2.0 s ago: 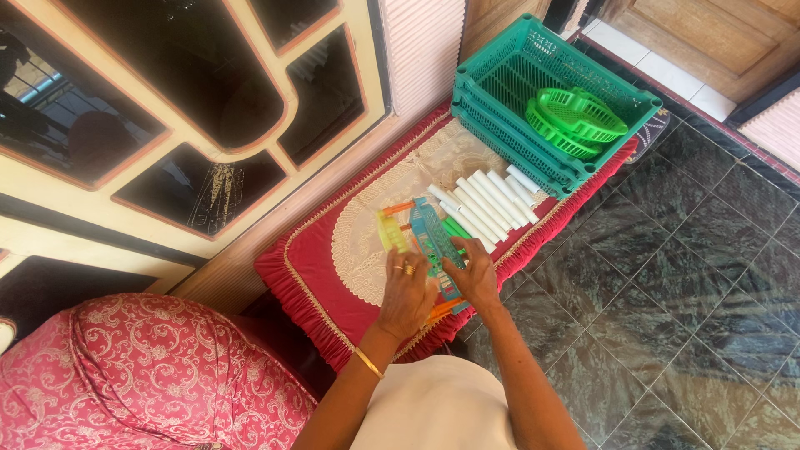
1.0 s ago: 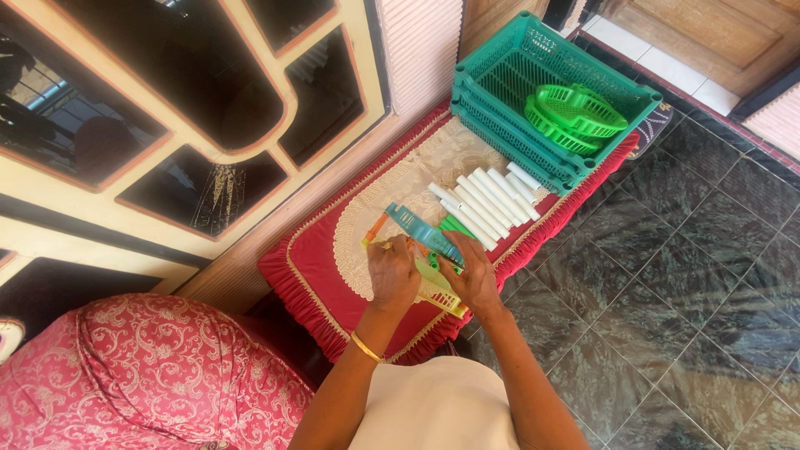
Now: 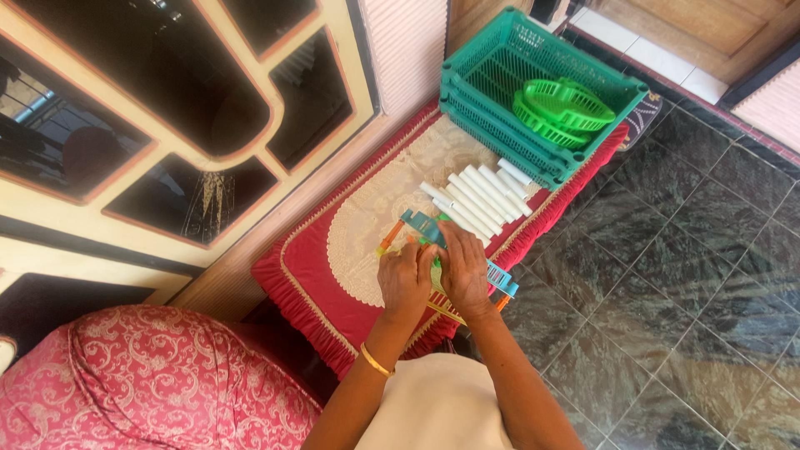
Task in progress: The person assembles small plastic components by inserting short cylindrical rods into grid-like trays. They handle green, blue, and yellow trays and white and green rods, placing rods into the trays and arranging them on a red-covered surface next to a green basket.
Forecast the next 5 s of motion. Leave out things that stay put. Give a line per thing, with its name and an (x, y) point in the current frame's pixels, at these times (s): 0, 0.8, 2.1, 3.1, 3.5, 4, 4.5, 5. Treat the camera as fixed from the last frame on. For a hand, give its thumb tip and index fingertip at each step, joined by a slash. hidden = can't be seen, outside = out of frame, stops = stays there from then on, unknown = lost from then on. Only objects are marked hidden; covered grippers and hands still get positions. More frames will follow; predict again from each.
blue plastic tray: (444, 244) (438, 257) (425, 249) (419, 235) (424, 246) (437, 248) (428, 245) (433, 253)
yellow plastic tray: (429, 288) (424, 295) (429, 299) (403, 277) (390, 269) (406, 267) (426, 295) (433, 307)
orange plastic rod: hidden (443, 271) hidden (436, 277) (401, 262) (416, 224) hidden hidden
orange plastic rod: (392, 234) (392, 247) hidden (360, 233) (374, 215) (394, 218) (379, 238) (380, 253)
orange plastic rod: (502, 301) (472, 319) hidden (457, 300) (435, 307) (453, 321) (462, 324) (485, 306)
left hand: (434, 248)/(427, 255) (394, 257)/(398, 251) (429, 249)/(419, 269) (399, 265)/(362, 253) (388, 276)/(367, 245) (424, 284)/(403, 254) (417, 250)/(406, 241) (427, 252)/(417, 263)
right hand: (441, 246)/(444, 221) (458, 252)/(451, 232) (434, 252)/(434, 228) (446, 259)/(448, 236) (446, 269)/(446, 252) (434, 239)/(447, 220) (426, 255)/(432, 226) (435, 261)/(432, 230)

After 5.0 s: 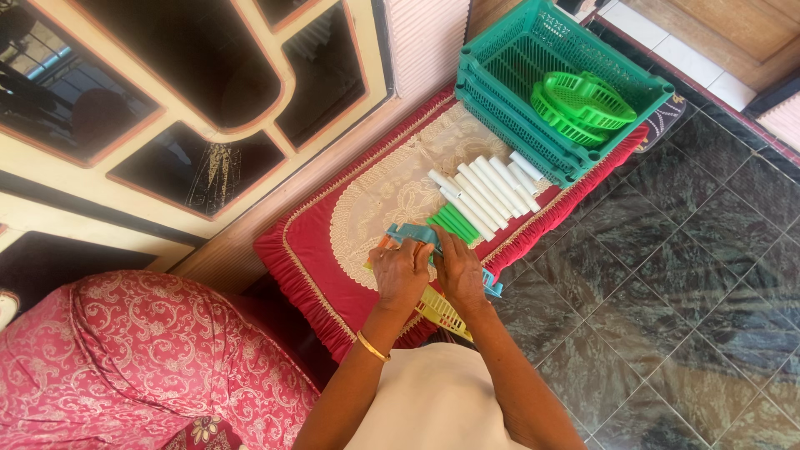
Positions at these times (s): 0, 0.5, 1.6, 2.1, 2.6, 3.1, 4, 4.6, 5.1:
blue plastic tray: (435, 247) (451, 241) (457, 243) (424, 253) (391, 264) (380, 259) (372, 253) stops
yellow plastic tray: (431, 302) (450, 294) (457, 302) (401, 303) (379, 306) (382, 312) (369, 250) (391, 263) (394, 257)
orange plastic rod: hidden hidden hidden (394, 269) (374, 286) (378, 274) (386, 248) (414, 253) (414, 250)
orange plastic rod: (381, 244) (399, 242) hidden (358, 252) (342, 272) (345, 279) (377, 197) (428, 232) (433, 227)
orange plastic rod: hidden hidden hidden (414, 284) (396, 286) (399, 291) hidden hidden hidden
orange plastic rod: (484, 305) (506, 290) hidden (441, 314) (423, 310) (425, 313) (400, 304) hidden hidden
left hand: (430, 246)/(418, 257) (447, 240)/(435, 253) (440, 237)/(428, 250) (404, 265)/(390, 276) (382, 284)/(372, 292) (378, 285)/(374, 300) (383, 271)/(358, 250) (399, 280)/(394, 256) (403, 274)/(392, 259)
right hand: (437, 256)/(435, 225) (455, 246)/(451, 218) (458, 230)/(453, 219) (434, 234)/(434, 218) (392, 236)/(391, 227) (381, 243)/(380, 233) (406, 237)/(400, 243) (414, 261)/(419, 269) (412, 263)/(423, 255)

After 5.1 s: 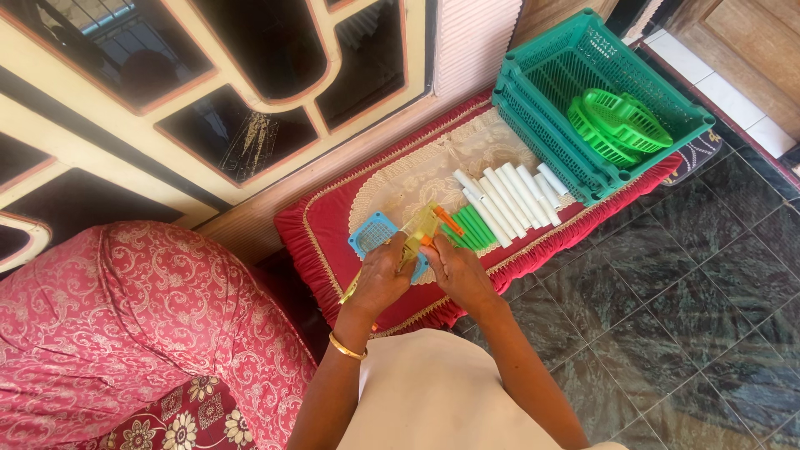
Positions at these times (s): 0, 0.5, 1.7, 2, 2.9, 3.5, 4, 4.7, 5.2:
yellow plastic tray: (406, 245) (408, 246) (395, 249) (391, 259) (387, 286) (388, 282) (402, 236) (426, 220) (426, 238)
orange plastic rod: (426, 241) (431, 256) (436, 240) (451, 244) (419, 246) stops
orange plastic rod: (448, 221) (449, 222) (413, 219) (398, 226) (391, 258) (398, 250) (417, 221) (435, 224) (431, 235)
orange plastic rod: hidden hidden (410, 251) (414, 247) (411, 271) (410, 270) (423, 245) (449, 196) (446, 222)
orange plastic rod: hidden hidden (406, 295) (419, 291) (416, 308) (412, 311) hidden hidden hidden
left hand: (412, 262)/(404, 247) (413, 263)/(407, 248) (404, 251)/(405, 262) (390, 261)/(395, 263) (384, 286)/(390, 291) (389, 283)/(394, 284) (414, 250)/(402, 256) (432, 247)/(421, 235) (430, 258)/(420, 250)
right hand: (423, 252)/(434, 247) (433, 243)/(428, 264) (438, 249)/(443, 244) (450, 252)/(450, 248) (420, 262)/(424, 256) (419, 247)/(421, 254) (427, 210)/(436, 236) (435, 235)/(447, 246) (430, 244)/(439, 238)

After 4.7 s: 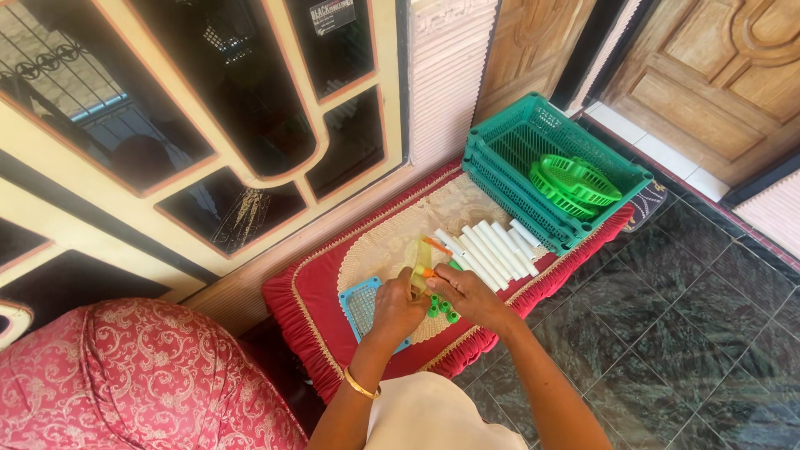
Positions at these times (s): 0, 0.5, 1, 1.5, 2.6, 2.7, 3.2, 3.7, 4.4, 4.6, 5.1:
yellow plastic tray: (419, 269) (420, 286) (407, 285) (393, 289) (376, 291) (374, 286) (384, 310) (368, 295) (383, 295) (403, 289) (449, 290)
orange plastic rod: (428, 273) (424, 283) (423, 297) (417, 299) (401, 291) (403, 289) (402, 305) (428, 281) hidden hidden hidden
orange plastic rod: (438, 246) (437, 270) (428, 255) (407, 258) (379, 259) (380, 254) (386, 287) (379, 259) (400, 263) (417, 248) (460, 272)
orange plastic rod: hidden hidden hidden hidden hidden hidden hidden (388, 291) (401, 286) (419, 268) (459, 248)
left hand: (426, 294)/(416, 283) (425, 304)/(415, 298) (418, 311)/(411, 304) (413, 315)/(406, 314) (407, 301)/(397, 307) (403, 308)/(395, 306) (404, 328)/(395, 322) (384, 322)/(379, 315) (394, 323)/(390, 320) (415, 324)/(402, 323) (464, 298)/(446, 287)
right hand: (428, 282)/(440, 292) (424, 292)/(432, 285) (419, 307)/(423, 305) (417, 308)/(425, 315) (401, 282)/(415, 301) (403, 287)/(417, 303) (404, 312)/(408, 299) (434, 292)/(436, 297) (419, 265)/(414, 277) (429, 251)/(431, 260) (473, 270)/(472, 276)

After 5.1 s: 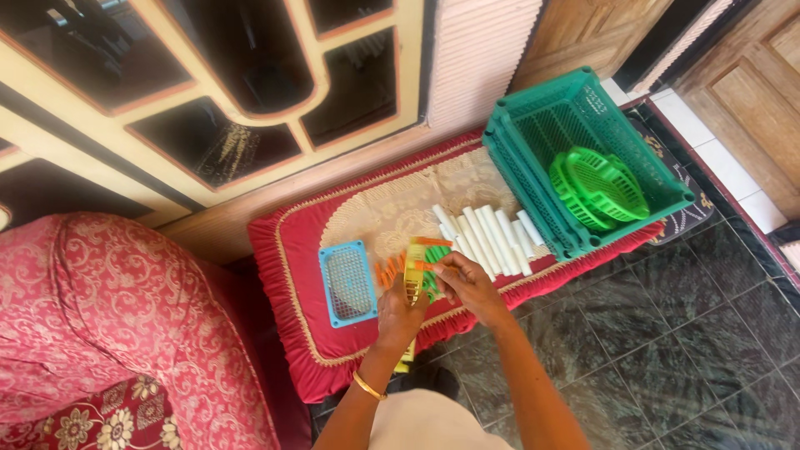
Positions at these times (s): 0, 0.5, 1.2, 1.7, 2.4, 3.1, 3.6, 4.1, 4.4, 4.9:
yellow plastic tray: (412, 281) (449, 287) (438, 284) (426, 279) (415, 268) (387, 307) (387, 320) (386, 313) (392, 295) (397, 281)
orange plastic rod: (426, 266) (480, 278) (462, 279) (441, 280) (430, 292) (436, 282) (413, 268) (406, 256) hidden hidden
orange plastic rod: (434, 241) (492, 248) (469, 256) (455, 251) (444, 243) (386, 258) (379, 282) (390, 277) (405, 269) (416, 294)
left hand: (425, 293)/(410, 278) (466, 300)/(461, 276) (448, 304)/(446, 285) (432, 304)/(430, 292) (422, 282)/(420, 287) (367, 302)/(371, 315) (365, 328)/(368, 340) (373, 323)/(373, 332) (378, 307)/(384, 309) (410, 309)/(398, 298)
right hand: (437, 269)/(437, 274) (484, 288)/(486, 307) (457, 291)/(472, 283) (440, 291)/(451, 288) (434, 284)/(434, 297) (434, 287)/(434, 285) (415, 276)/(418, 275) (403, 257)/(405, 268) (405, 252)/(405, 269) (410, 301)/(421, 308)

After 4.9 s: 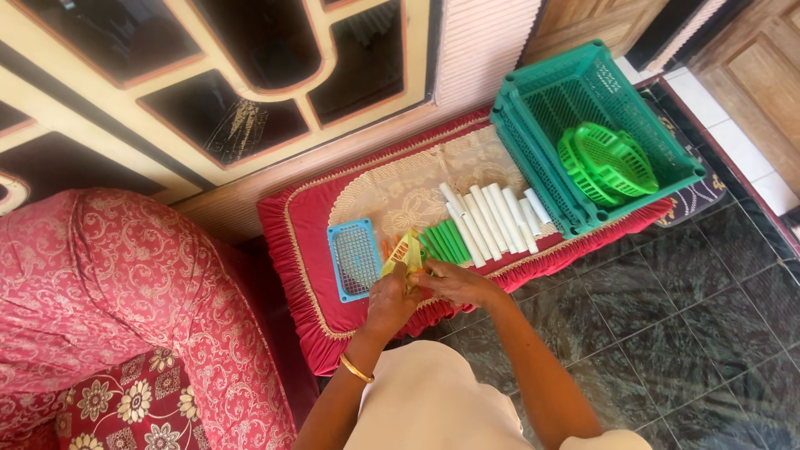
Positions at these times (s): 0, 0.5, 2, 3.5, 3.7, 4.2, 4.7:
yellow plastic tray: (404, 260) (418, 262) (405, 261) (434, 316) (462, 320) (532, 342) (568, 335)
left hand: (417, 288)/(405, 277) (429, 285)/(416, 265) (411, 280)/(400, 273) (417, 313)/(418, 304) (445, 319)/(441, 310) (523, 350)/(516, 337) (558, 347)/(550, 335)
right hand: (416, 278)/(428, 286) (434, 277)/(443, 274) (425, 271)/(427, 273) (443, 270)/(444, 271) (476, 274)/(476, 273) (555, 284)/(548, 278) (586, 276)/(578, 269)

